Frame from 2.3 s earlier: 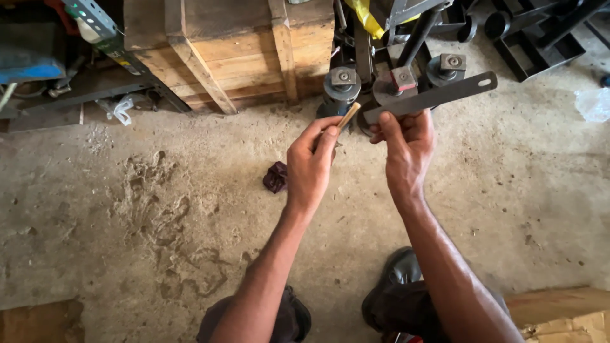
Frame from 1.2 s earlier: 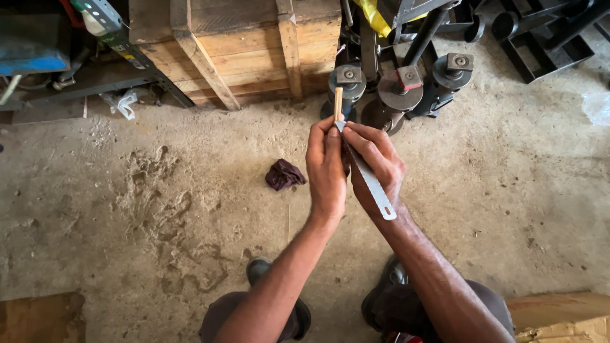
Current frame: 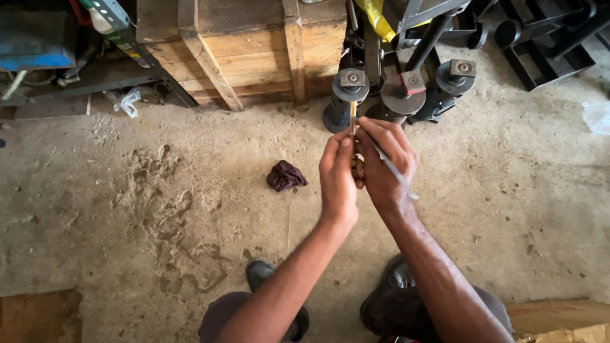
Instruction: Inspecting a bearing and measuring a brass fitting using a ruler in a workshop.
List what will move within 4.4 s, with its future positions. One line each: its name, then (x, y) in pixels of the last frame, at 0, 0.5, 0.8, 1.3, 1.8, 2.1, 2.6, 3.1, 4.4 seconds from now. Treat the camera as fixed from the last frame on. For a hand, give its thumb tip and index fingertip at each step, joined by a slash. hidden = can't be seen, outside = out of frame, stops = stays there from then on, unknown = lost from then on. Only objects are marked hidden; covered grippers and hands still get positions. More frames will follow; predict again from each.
brass fitting with long stem: (353, 126) (320, 110) (299, 111) (296, 116) (356, 145) (339, 171) (329, 177) (334, 181) (333, 187)
flat steel ruler-like saw blade: (385, 160) (357, 167) (347, 152) (381, 153) (407, 152) (374, 190) (350, 199) (380, 186) (381, 185)
left hand: (345, 142)/(358, 136) (333, 127)/(333, 126) (317, 122)/(315, 120) (310, 123)/(312, 128) (361, 156)/(358, 156) (338, 178)/(332, 179) (330, 183)/(324, 184) (334, 188)/(329, 188) (331, 193)/(327, 192)
right hand: (360, 134)/(363, 120) (345, 150)/(343, 131) (354, 140)/(340, 134) (384, 153)/(366, 143) (399, 161)/(395, 150) (371, 191)/(371, 184) (362, 204)/(362, 198) (372, 194)/(371, 192) (373, 192)/(370, 179)

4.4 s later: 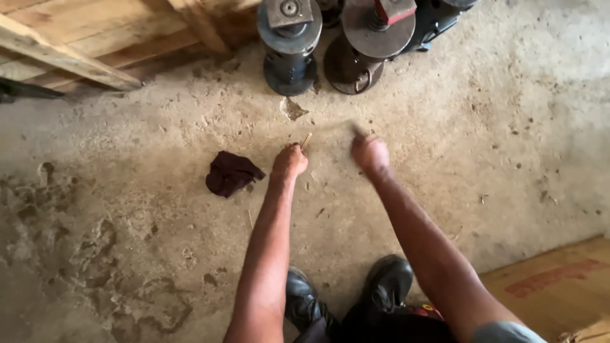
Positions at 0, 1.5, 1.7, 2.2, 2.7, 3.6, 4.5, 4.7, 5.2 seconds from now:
flat steel ruler-like saw blade: (360, 133) (340, 145) (359, 129) (360, 127) (330, 157) (353, 140) (376, 121) (324, 150) (338, 140)
right hand: (352, 144)/(346, 128) (347, 143)/(341, 135) (368, 142)/(358, 133) (354, 143)/(349, 123) (330, 169)/(323, 149) (356, 145)/(347, 131) (373, 116)/(374, 123) (325, 150)/(327, 164) (345, 140)/(337, 129)

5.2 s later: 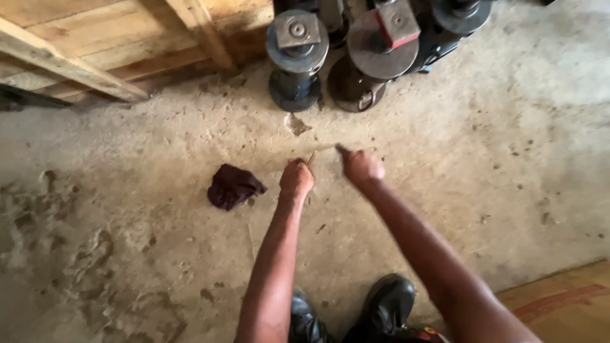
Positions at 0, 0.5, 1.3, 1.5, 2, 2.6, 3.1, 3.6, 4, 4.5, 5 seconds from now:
flat steel ruler-like saw blade: (344, 152) (359, 142) (342, 153) (357, 139) (346, 156) (343, 156) (365, 137) (345, 156) stops
right hand: (351, 152)/(343, 141) (357, 146)/(350, 135) (351, 156)/(342, 140) (352, 145)/(347, 128) (355, 157)/(347, 139) (357, 156)/(346, 140) (366, 148)/(359, 130) (352, 160)/(339, 143) (338, 165)/(332, 149) (353, 157)/(353, 141) (354, 162)/(344, 147)

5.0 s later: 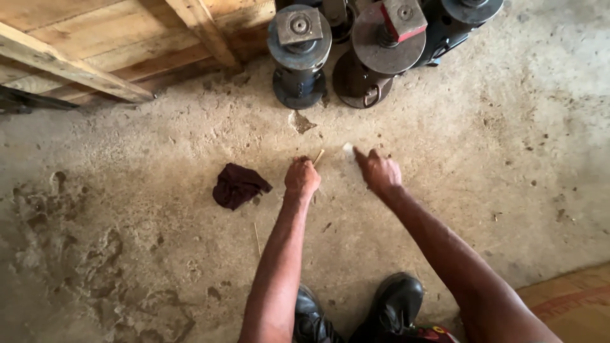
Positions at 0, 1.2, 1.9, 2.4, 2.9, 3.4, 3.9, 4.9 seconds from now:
flat steel ruler-like saw blade: (354, 155) (351, 154) (362, 143) (366, 140) (351, 150) (357, 140) (356, 141) (355, 148)
right hand: (361, 160)/(351, 145) (358, 158)/(344, 143) (362, 151)/(353, 137) (376, 150)/(362, 133) (357, 154)/(342, 140) (366, 147)/(357, 130) (358, 145)/(356, 143) (361, 154)/(358, 143)

